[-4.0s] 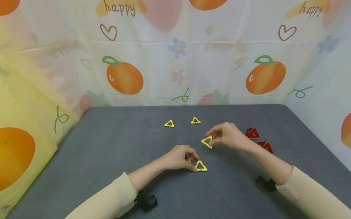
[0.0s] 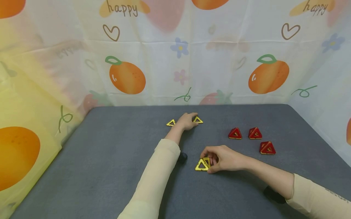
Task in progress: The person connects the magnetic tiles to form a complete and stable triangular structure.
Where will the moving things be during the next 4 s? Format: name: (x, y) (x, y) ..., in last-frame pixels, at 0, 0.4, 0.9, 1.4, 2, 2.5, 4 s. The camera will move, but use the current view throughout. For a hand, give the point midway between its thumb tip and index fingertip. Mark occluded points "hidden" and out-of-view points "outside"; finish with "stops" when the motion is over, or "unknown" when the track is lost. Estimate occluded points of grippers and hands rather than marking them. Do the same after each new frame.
yellow and red triangular magnetic tile: (197, 120) (197, 122) (192, 124) (190, 131) (194, 155) (197, 159) (200, 164)
left hand: (195, 118) (194, 120) (189, 123) (188, 131) (192, 155) (194, 161) (197, 164)

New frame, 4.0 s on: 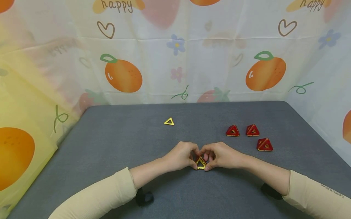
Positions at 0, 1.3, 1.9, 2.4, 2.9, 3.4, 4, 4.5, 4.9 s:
yellow and red triangular magnetic tile: (169, 122) (169, 122) (169, 122) (169, 122) (169, 122) (168, 122) (187, 131) (198, 149) (201, 161)
left hand: (195, 162) (167, 119) (167, 119) (167, 119) (167, 119) (166, 120) (185, 133) (194, 149) (198, 155)

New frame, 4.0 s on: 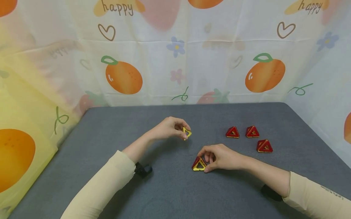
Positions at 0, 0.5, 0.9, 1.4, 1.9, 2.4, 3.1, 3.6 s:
yellow and red triangular magnetic tile: (186, 133) (198, 150) (201, 162) (201, 165) (201, 165) (200, 163) (203, 162) hidden
left hand: (185, 134) (194, 150) (198, 157) (198, 161) (198, 162) (196, 165) (197, 166) unknown

